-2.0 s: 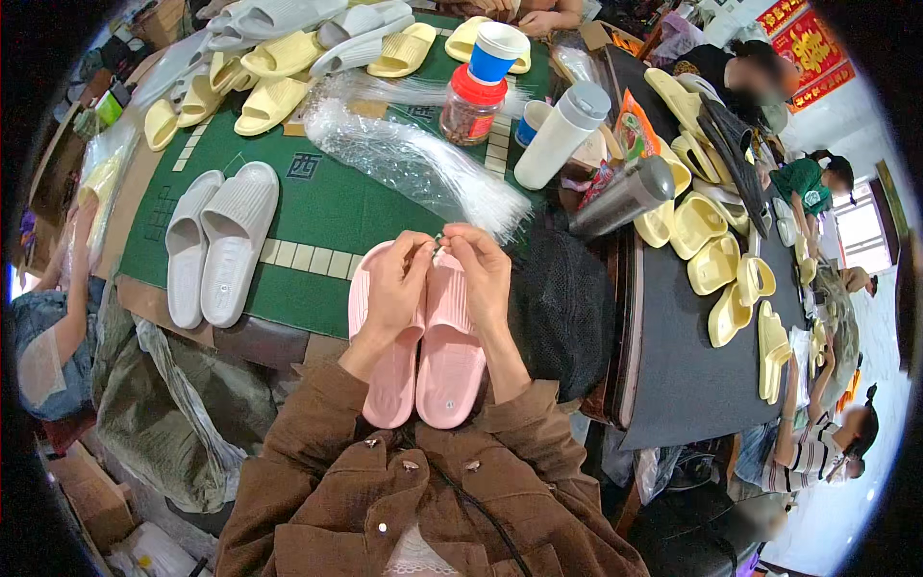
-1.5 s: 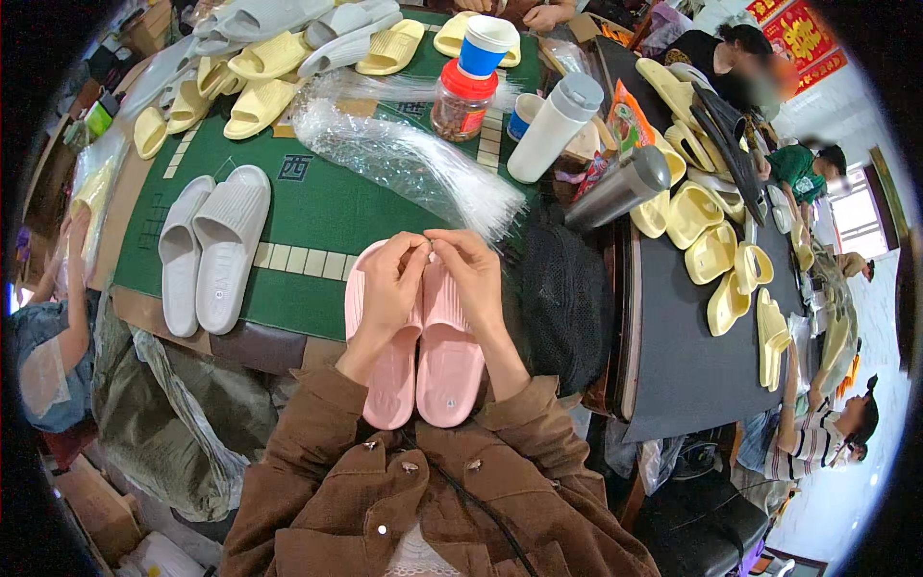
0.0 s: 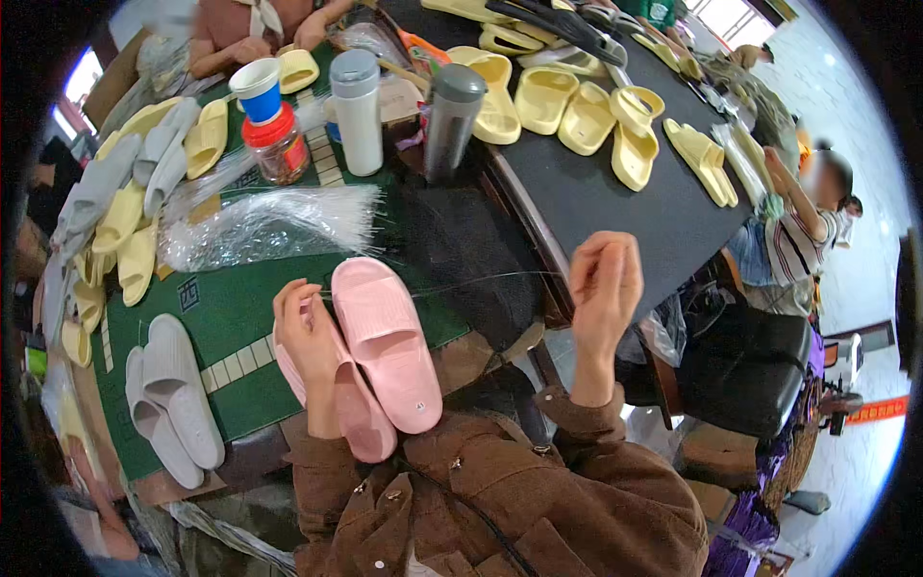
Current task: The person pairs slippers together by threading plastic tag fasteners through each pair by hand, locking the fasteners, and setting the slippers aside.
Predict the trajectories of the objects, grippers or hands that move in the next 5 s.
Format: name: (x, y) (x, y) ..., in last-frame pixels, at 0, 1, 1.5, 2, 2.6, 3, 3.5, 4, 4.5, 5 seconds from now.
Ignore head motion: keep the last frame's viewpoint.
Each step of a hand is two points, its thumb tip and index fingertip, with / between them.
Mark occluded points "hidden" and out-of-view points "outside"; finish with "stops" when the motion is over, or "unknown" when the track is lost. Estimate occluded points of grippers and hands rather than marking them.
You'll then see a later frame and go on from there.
yellow slipper: (636, 107) (631, 110) (652, 149) (645, 240) (651, 256) stops
thin plastic strand: (483, 278) (559, 236) hidden hidden hidden hidden hidden hidden hidden (705, 356)
right hand: (615, 241)/(583, 248) (625, 140)/(632, 111) (655, 191)/(653, 151) (660, 287)/(651, 251) (656, 131)/(657, 135) (633, 131)/(635, 138) (798, 211)/(794, 208) (774, 365)/(771, 366) (660, 327)/(659, 325) (727, 311)/(723, 305)

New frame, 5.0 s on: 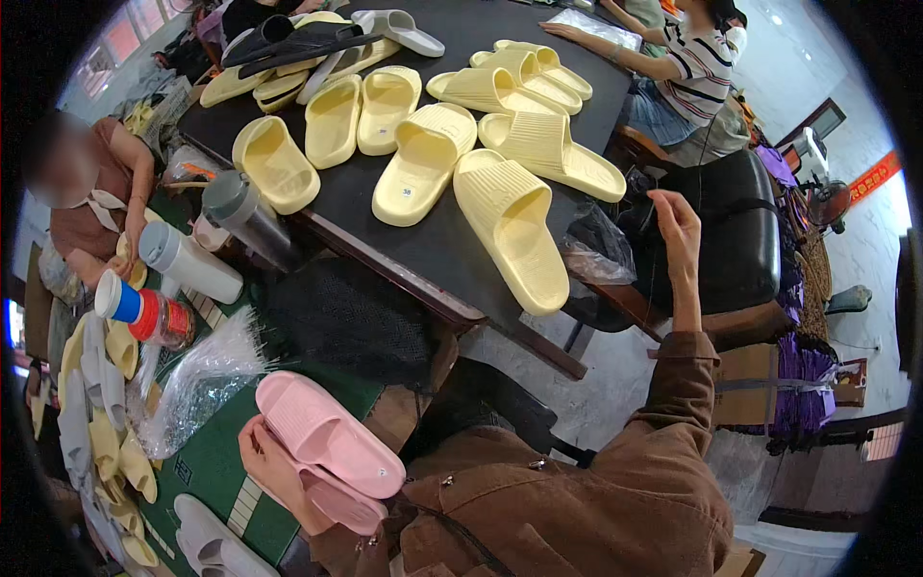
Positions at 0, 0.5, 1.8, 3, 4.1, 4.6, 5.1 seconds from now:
pink slipper: (322, 490) (316, 491) (310, 489) (320, 490) (305, 487) (301, 483) (290, 490)
yellow slipper: (509, 228) (516, 235) (399, 190) (472, 241) (503, 242) (480, 262) (460, 259)
yellow slipper: (551, 153) (551, 153) (551, 153) (551, 153) (554, 170) (503, 181) (485, 180)
left hand: (256, 426)/(260, 419) (262, 424)/(264, 417) (265, 424)/(269, 417) (261, 426)/(264, 419) (330, 495)/(322, 482) (337, 491)/(316, 471) (355, 465)/(319, 450)
right hand: (650, 200)/(644, 196) (546, 198)/(536, 176) (415, 140)/(418, 134) (496, 198)/(475, 178) (544, 216)/(537, 193) (524, 233)/(498, 207) (501, 225)/(477, 204)

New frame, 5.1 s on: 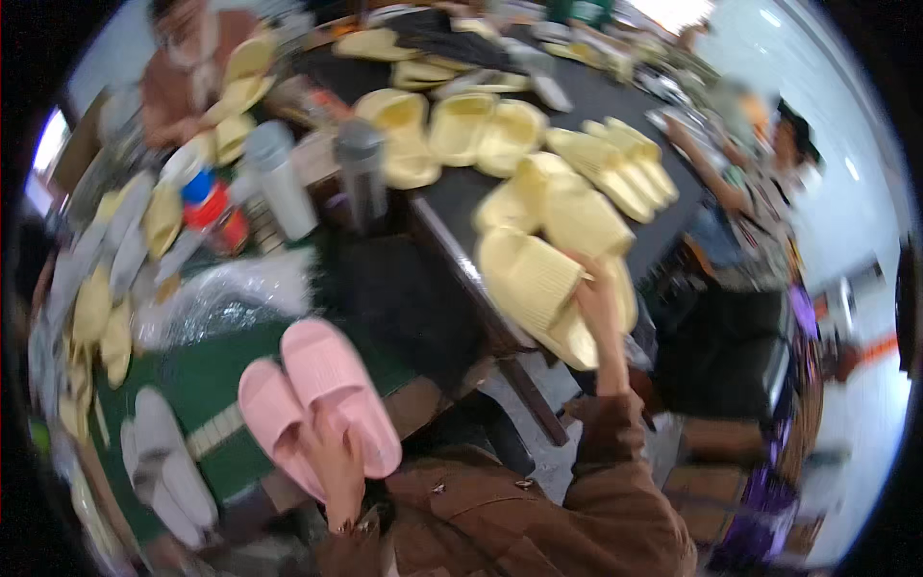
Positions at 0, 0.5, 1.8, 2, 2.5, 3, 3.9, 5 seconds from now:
pink slipper: (286, 428) (226, 469) (145, 478) stops
pink slipper: (340, 395) (267, 424) (173, 446) stops
yellow slipper: (537, 293) (573, 302) (278, 410) (278, 410) (278, 410) (278, 410) (278, 410) (285, 415)
yellow slipper: (591, 238) (576, 251) (269, 401) (269, 401) (269, 401) (269, 401) (269, 401) (324, 396)
thin plastic strand: hidden hidden hidden hidden (396, 367) (414, 367) (450, 366) (385, 470)
left hand: (350, 433)/(323, 404) (280, 442)/(261, 432) (269, 447)/(249, 423) (288, 385)/(257, 355) (325, 412)/(296, 372) (331, 438)/(343, 434) (312, 434)/(316, 411) (341, 460)/(304, 430)
right hand: (580, 280)/(569, 253) (420, 266)/(410, 249) (380, 357)/(364, 346) (440, 349)/(417, 344) (507, 336)/(483, 353) (445, 326)/(427, 314) (466, 290)/(463, 280) (406, 437)/(394, 433)

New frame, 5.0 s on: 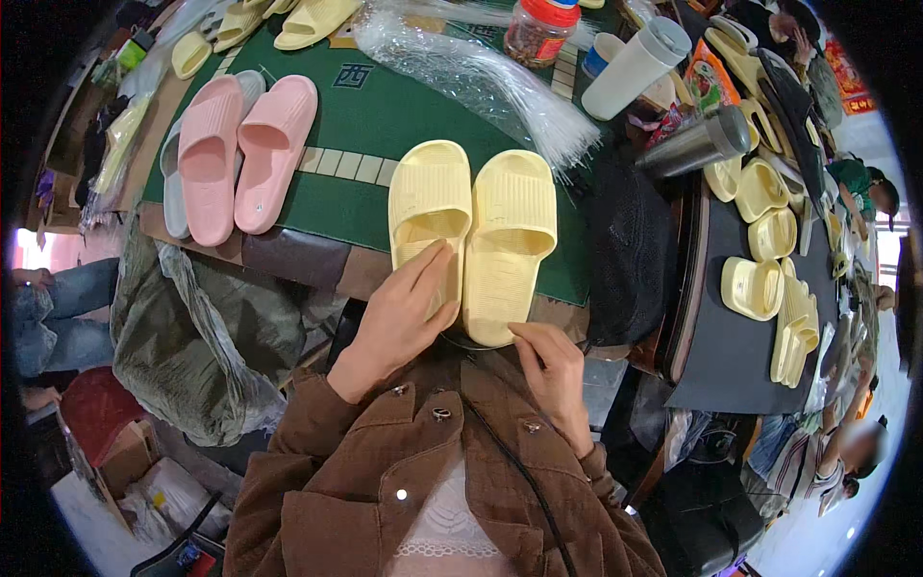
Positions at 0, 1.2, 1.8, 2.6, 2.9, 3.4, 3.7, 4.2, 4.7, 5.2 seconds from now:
yellow slipper: (428, 219) (436, 227) (439, 241) (432, 236) (432, 236) (431, 232) (430, 246) stops
yellow slipper: (508, 242) (509, 236) (507, 262) stops
clear plastic tag fastener: hidden hidden (486, 146) (444, 157) (460, 155) (483, 152) (469, 141) (485, 136) (485, 148) (481, 150)
left hand: (450, 305)/(448, 250) (486, 252)/(464, 230) (485, 267)/(461, 255) (459, 237)/(453, 236) (456, 239)/(456, 234) (445, 267)/(451, 242) (462, 157)/(470, 129) (472, 147)/(477, 143) (474, 152)/(477, 154) (474, 155)/(477, 153)
right hand: (523, 340)/(520, 327) (506, 254)/(504, 236) (496, 147)/(497, 140) (453, 158)/(452, 159) (445, 160)/(452, 161) (487, 129)/(488, 135) (471, 139)/(472, 144) (500, 139)/(498, 122) (500, 141)/(493, 135) (491, 145)/(481, 144)

